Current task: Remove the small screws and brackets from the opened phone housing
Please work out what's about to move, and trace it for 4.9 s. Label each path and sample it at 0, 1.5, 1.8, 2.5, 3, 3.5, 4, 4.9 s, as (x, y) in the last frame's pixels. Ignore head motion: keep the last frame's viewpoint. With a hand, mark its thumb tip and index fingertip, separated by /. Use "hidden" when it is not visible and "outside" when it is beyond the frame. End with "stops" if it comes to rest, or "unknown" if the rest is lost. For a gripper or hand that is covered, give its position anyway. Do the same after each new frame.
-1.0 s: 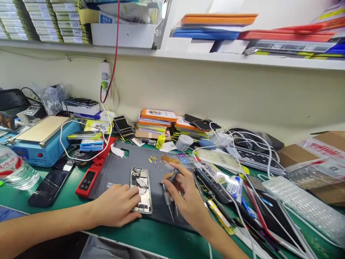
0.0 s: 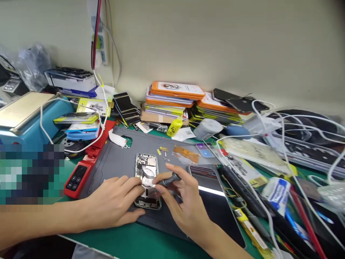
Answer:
dark gray precision screwdriver: (168, 181) (160, 191) (157, 190) (163, 189) (171, 190) (168, 193) (161, 202) (179, 185)
left hand: (146, 210)/(142, 191) (144, 201)/(134, 199) (145, 202)/(137, 199) (143, 196)/(146, 198) (145, 188)/(144, 195) (141, 181)/(135, 192) (147, 190)/(146, 194) (158, 201)/(154, 203)
right hand: (160, 187)/(166, 166) (153, 193)/(148, 180) (156, 194)/(145, 181) (157, 195)/(160, 169) (166, 199)/(171, 173) (164, 201)/(164, 177) (169, 209)/(153, 195) (173, 190)/(174, 169)

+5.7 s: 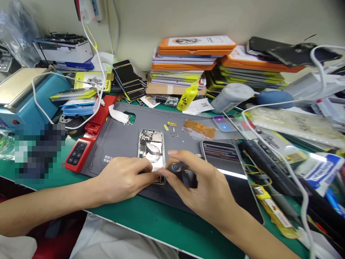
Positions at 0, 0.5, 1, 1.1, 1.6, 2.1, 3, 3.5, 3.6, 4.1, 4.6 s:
dark gray precision screwdriver: (175, 168) (180, 165) (176, 168) (178, 167) (188, 160) (188, 161) (196, 155) (173, 162) (175, 158) hidden hidden
small black phone component: hidden hidden hidden hidden hidden hidden (155, 178) (114, 141) (114, 141) hidden hidden
left hand: (158, 178)/(153, 178) (154, 175)/(157, 177) (156, 178)/(155, 177) (156, 178)/(155, 177) (157, 175)/(155, 175) (158, 176)/(153, 175) (149, 167)/(149, 172) (110, 132)/(113, 139) (110, 132)/(114, 138) (120, 140)/(122, 135) (120, 149)/(125, 143)
right hand: (163, 169)/(166, 154) (167, 168)/(172, 154) (179, 173)/(163, 151) (174, 173)/(168, 147) (176, 166)/(182, 139) (178, 167)/(186, 141) (184, 159)/(200, 133) (168, 169)/(167, 142) (167, 165)/(167, 137) (189, 154)/(184, 157) (171, 163)/(180, 169)

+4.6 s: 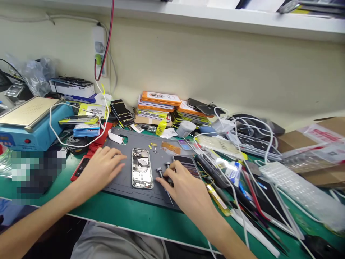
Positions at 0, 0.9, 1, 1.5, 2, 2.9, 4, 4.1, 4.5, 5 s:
opened phone housing: (142, 168) (142, 167) (143, 167) (147, 183) stops
dark gray precision screwdriver: hidden (182, 187) (184, 187) (183, 188) (158, 183) (147, 186) (159, 183) (159, 183) (151, 185) (157, 183)
left hand: (122, 163)/(125, 159) (131, 185)/(144, 184) (131, 185)/(144, 184) (144, 208)/(150, 205) (132, 185)/(136, 186) (132, 186)/(135, 190) (130, 184)/(133, 191) (129, 183)/(133, 191) (127, 183)/(129, 195) (137, 185)/(137, 190)
right hand: (159, 174)/(165, 179) (179, 186)/(177, 184) (181, 187)/(181, 179) (175, 191)/(187, 177) (151, 186)/(160, 173) (143, 187)/(145, 176) (154, 188)/(166, 172) (154, 188)/(164, 171) (144, 186)/(152, 171) (152, 190)/(166, 171)

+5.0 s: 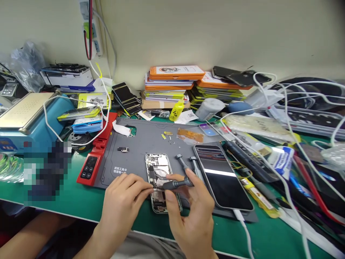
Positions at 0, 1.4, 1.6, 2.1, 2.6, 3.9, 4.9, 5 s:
dark gray precision screwdriver: (175, 185) (188, 186) (188, 186) (189, 188) (190, 189) (163, 201) (180, 195) (180, 196)
left hand: (151, 185)/(151, 191) (151, 187)/(152, 192) (152, 188)/(152, 194) (119, 161)/(122, 164) (115, 162)/(126, 161) (157, 212)/(147, 201) (140, 190)/(144, 200) (141, 190)/(144, 202)
right hand: (169, 191)/(188, 172) (180, 190)/(198, 171) (180, 191)/(199, 172) (179, 195)/(198, 175) (180, 193)/(195, 174) (171, 208)/(167, 190) (171, 197)/(181, 181) (170, 198)/(183, 183)

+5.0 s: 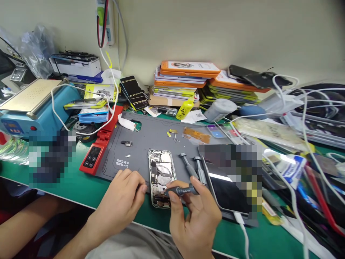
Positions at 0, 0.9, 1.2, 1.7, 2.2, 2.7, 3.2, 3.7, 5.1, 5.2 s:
dark gray precision screwdriver: (181, 191) (169, 194) (175, 192) (186, 192) (194, 193) (194, 192) (194, 192) (195, 191) (164, 180) (163, 182)
left hand: (142, 182)/(143, 194) (151, 188)/(145, 195) (151, 189)/(150, 193) (158, 193)/(155, 198) (154, 191)/(154, 198) (115, 154)/(117, 158) (112, 153)/(118, 155) (119, 158)/(123, 158) (142, 181)/(144, 184) (142, 182)/(144, 186)
right hand: (171, 192)/(186, 179) (173, 200)/(178, 183) (174, 199)/(187, 181) (176, 192)/(193, 179) (184, 192)/(207, 180) (180, 191)/(199, 181) (181, 192)/(201, 181) (184, 189)/(210, 179) (160, 186)/(169, 169) (161, 189)/(168, 169)

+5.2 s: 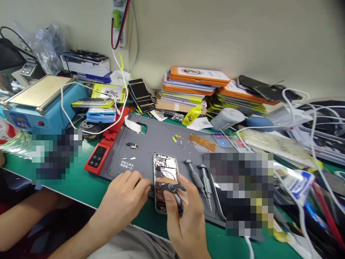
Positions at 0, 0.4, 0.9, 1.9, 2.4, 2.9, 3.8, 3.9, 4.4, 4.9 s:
dark gray precision screwdriver: (169, 187) (174, 186) (172, 187) (195, 176) (185, 184) stops
gray and silver precision screwdriver: (206, 181) (206, 181) (206, 181) (204, 176) (203, 174) (200, 188) (175, 204) (175, 203) (178, 200) (178, 204)
left hand: (146, 185)/(148, 190) (147, 186)/(148, 191) (151, 181)/(153, 185) (149, 181)/(150, 186) (145, 179)/(146, 190) (151, 184)/(150, 189) (152, 187)/(152, 192) stops
right hand: (167, 194)/(176, 175) (167, 193)/(181, 174) (170, 194)/(185, 176) (193, 177)/(191, 159) (212, 173)/(206, 179) (198, 191)/(248, 177) (168, 202)/(172, 195) (168, 202)/(172, 196) (175, 208)/(182, 194) (178, 209)/(190, 194)

